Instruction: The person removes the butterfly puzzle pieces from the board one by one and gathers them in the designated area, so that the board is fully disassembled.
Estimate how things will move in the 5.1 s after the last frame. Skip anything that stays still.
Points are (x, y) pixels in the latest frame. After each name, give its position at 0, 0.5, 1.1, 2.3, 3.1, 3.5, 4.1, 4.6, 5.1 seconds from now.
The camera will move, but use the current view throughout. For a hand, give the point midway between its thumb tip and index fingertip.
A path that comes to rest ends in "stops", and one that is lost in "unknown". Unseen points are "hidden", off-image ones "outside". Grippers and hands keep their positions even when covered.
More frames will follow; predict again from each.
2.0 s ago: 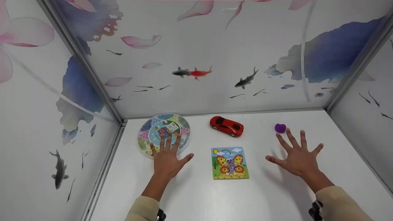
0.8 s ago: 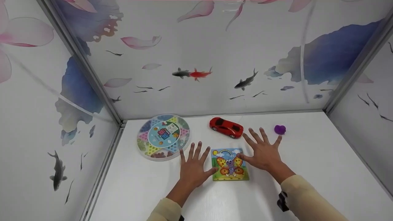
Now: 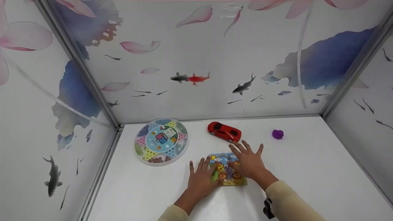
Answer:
puzzle piece with yellow sun: (216, 158) (216, 158) (216, 158) (213, 158) (214, 158) (213, 159) (213, 159) (215, 158) (229, 155)
right hand: (232, 155) (225, 159) (220, 163) (217, 167) (216, 162) (216, 163) (215, 167) (218, 159) (230, 159)

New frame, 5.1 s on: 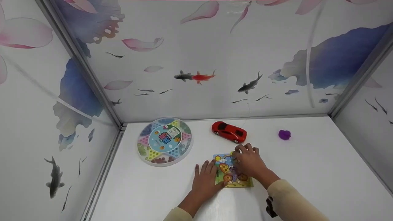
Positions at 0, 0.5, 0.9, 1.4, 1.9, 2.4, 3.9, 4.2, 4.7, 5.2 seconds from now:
puzzle piece with yellow sun: (234, 156) (248, 155) (256, 156) (257, 158) stops
right hand: (235, 160) (248, 159) (256, 161) (258, 162) (258, 162) (253, 161) (232, 162) stops

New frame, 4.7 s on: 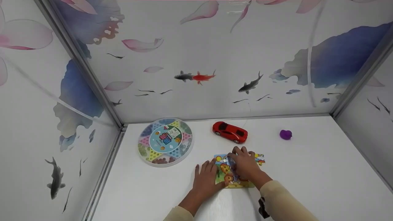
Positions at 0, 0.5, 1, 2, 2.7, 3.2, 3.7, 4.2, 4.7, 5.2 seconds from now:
puzzle piece with rainbow: (230, 158) (231, 158) (230, 159) (231, 158) (245, 157) (257, 157) (270, 156) stops
right hand: (232, 162) (232, 163) (232, 163) (232, 162) (247, 160) (261, 158) (271, 158) stops

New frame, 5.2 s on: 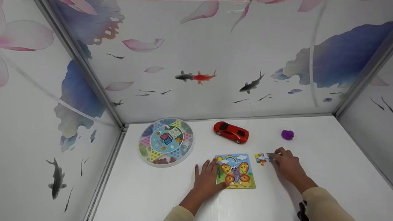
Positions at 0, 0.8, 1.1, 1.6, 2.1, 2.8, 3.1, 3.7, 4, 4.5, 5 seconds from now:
right hand: (274, 159) (250, 161) (246, 162) (243, 161) (241, 161) stops

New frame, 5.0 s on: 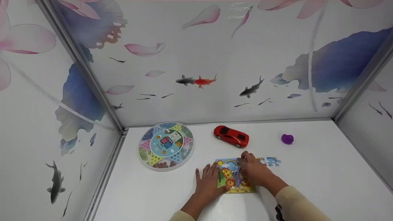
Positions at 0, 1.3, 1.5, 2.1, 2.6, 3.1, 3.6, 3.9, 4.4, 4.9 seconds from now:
puzzle piece with cloud and wing tip: (241, 162) (269, 158) (274, 158) (283, 158) (285, 161) stops
right hand: (240, 166) (269, 159) (274, 158) (284, 159) (287, 162) (286, 164) (285, 163) (274, 161) (248, 165) (230, 173)

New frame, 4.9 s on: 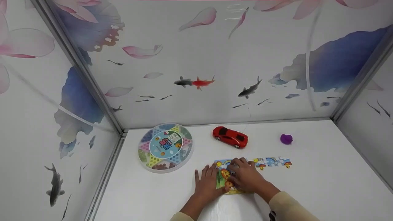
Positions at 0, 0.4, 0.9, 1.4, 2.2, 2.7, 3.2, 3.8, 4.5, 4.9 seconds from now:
puzzle piece with green tree and wing: (220, 176) (220, 176) (220, 175) (220, 175) (220, 175) (220, 175) (220, 176) (236, 175) (257, 176) (260, 176)
right hand: (229, 173) (225, 176) (221, 175) (221, 175) (221, 175) (221, 178) (222, 179) (236, 175) (256, 177) (261, 178)

